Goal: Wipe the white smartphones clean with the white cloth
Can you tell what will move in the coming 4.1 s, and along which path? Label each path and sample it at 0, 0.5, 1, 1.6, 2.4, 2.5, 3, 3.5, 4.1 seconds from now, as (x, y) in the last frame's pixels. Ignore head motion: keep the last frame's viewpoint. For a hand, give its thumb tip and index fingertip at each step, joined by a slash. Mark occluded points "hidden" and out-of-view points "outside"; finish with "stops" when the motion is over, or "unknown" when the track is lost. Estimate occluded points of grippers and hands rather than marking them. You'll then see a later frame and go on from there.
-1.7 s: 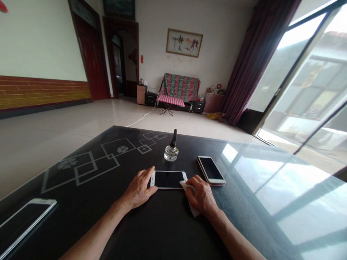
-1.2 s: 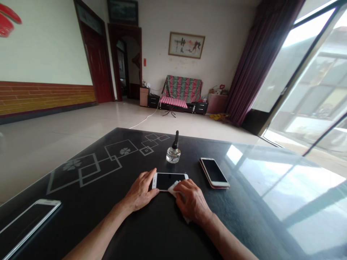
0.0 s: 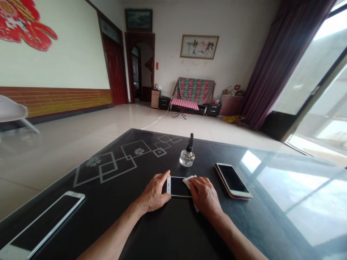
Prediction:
white cloth: (189, 183) (192, 182) (185, 178) (184, 178) (197, 181) (199, 181) (192, 179) (185, 177) (185, 177)
right hand: (191, 183)/(187, 182) (195, 183)/(192, 181) (187, 182)/(183, 179) (187, 182)/(182, 178) (201, 180)/(199, 182) (202, 180)/(201, 183) (196, 179)/(192, 179) (189, 179)/(184, 176) (189, 179)/(184, 177)

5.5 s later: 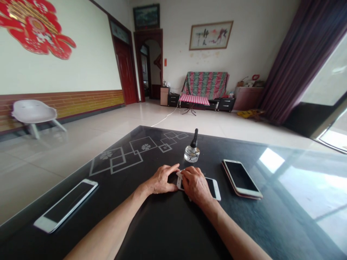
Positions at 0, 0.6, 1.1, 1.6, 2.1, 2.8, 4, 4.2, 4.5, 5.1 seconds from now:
white cloth: (181, 176) (181, 177) (179, 181) (186, 179) (187, 178) (192, 179) (200, 180) (209, 181) (211, 184) (213, 197)
right hand: (185, 175)/(180, 175) (184, 178)/(181, 179) (183, 182)/(179, 182) (189, 179)/(185, 178) (191, 177)/(187, 177) (196, 177)/(193, 178) (202, 178)/(198, 179) (212, 180)/(208, 182) (214, 184)/(210, 185) (217, 200)/(210, 197)

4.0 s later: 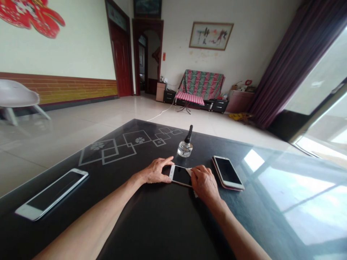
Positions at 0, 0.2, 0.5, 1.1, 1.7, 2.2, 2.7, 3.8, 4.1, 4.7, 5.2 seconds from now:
white cloth: (191, 173) (199, 174) (201, 176) (202, 188) (180, 180) (183, 178) (193, 174) (190, 171) (178, 168) (198, 171) (182, 168)
right hand: (194, 171)/(190, 172) (202, 173)/(199, 175) (204, 177)/(200, 177) (206, 191)/(199, 188) (184, 183)/(178, 180) (187, 179)/(182, 178) (198, 174)/(194, 170) (195, 173)/(190, 169) (182, 176)/(173, 169) (203, 174)/(197, 169) (186, 174)/(179, 169)

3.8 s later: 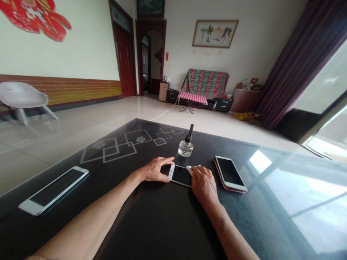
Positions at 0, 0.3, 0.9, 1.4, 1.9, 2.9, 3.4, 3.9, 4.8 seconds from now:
white cloth: (190, 170) (178, 168) (198, 171) (182, 168) (173, 167) (173, 166) (176, 172) (179, 175) (182, 175)
left hand: (168, 181)/(175, 157) (168, 181)/(176, 158) (168, 181)/(175, 157) (168, 180)/(175, 156) (167, 180)/(173, 154) (160, 172)/(174, 155) (160, 171)/(174, 156) (163, 173)/(175, 160) (167, 181)/(176, 161)
right hand: (195, 173)/(190, 169) (181, 176)/(172, 168) (203, 174)/(198, 169) (186, 174)/(179, 168) (179, 173)/(172, 167) (179, 171)/(171, 165) (180, 183)/(168, 176) (183, 186)/(171, 179) (184, 186)/(177, 181)

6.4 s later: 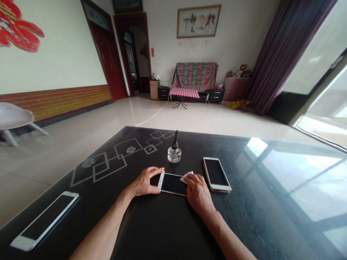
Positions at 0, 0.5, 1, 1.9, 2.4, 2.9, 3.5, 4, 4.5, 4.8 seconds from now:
white cloth: (187, 178) (190, 190) (186, 178) (190, 187) (187, 179) (190, 191) (178, 178) (167, 173) (179, 176) (188, 179)
left hand: (158, 192)/(165, 171) (158, 192)/(165, 170) (158, 192)/(164, 170) (158, 192)/(165, 170) (158, 192)/(164, 171) (158, 193)/(165, 171) (159, 192)/(164, 166) stops
right hand: (190, 185)/(181, 181) (197, 200)/(185, 193) (190, 182)/(182, 179) (195, 194)/(186, 190) (192, 183)/(184, 180) (196, 198)/(187, 194) (183, 184)/(175, 181) (169, 180)/(162, 176) (183, 181)/(175, 177) (193, 184)/(185, 179)

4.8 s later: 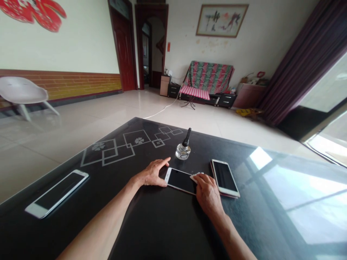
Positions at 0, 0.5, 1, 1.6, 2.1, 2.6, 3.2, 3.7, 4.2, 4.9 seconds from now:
white cloth: (196, 178) (184, 173) (170, 168) (169, 174) (172, 176) (193, 185) (191, 184) (196, 184) (198, 184) (196, 189)
left hand: (165, 185)/(172, 159) (165, 185)/(171, 157) (163, 185)/(171, 158) (159, 178)/(171, 158) (161, 181)/(173, 161) stops
right hand: (201, 184)/(192, 177) (187, 179)/(179, 174) (175, 172)/(168, 168) (173, 183)/(161, 177) (176, 190)/(163, 181) (202, 199)/(187, 188) (196, 196)/(184, 187) (199, 195)/(188, 185) (201, 193)/(191, 182) (202, 198)/(192, 190)

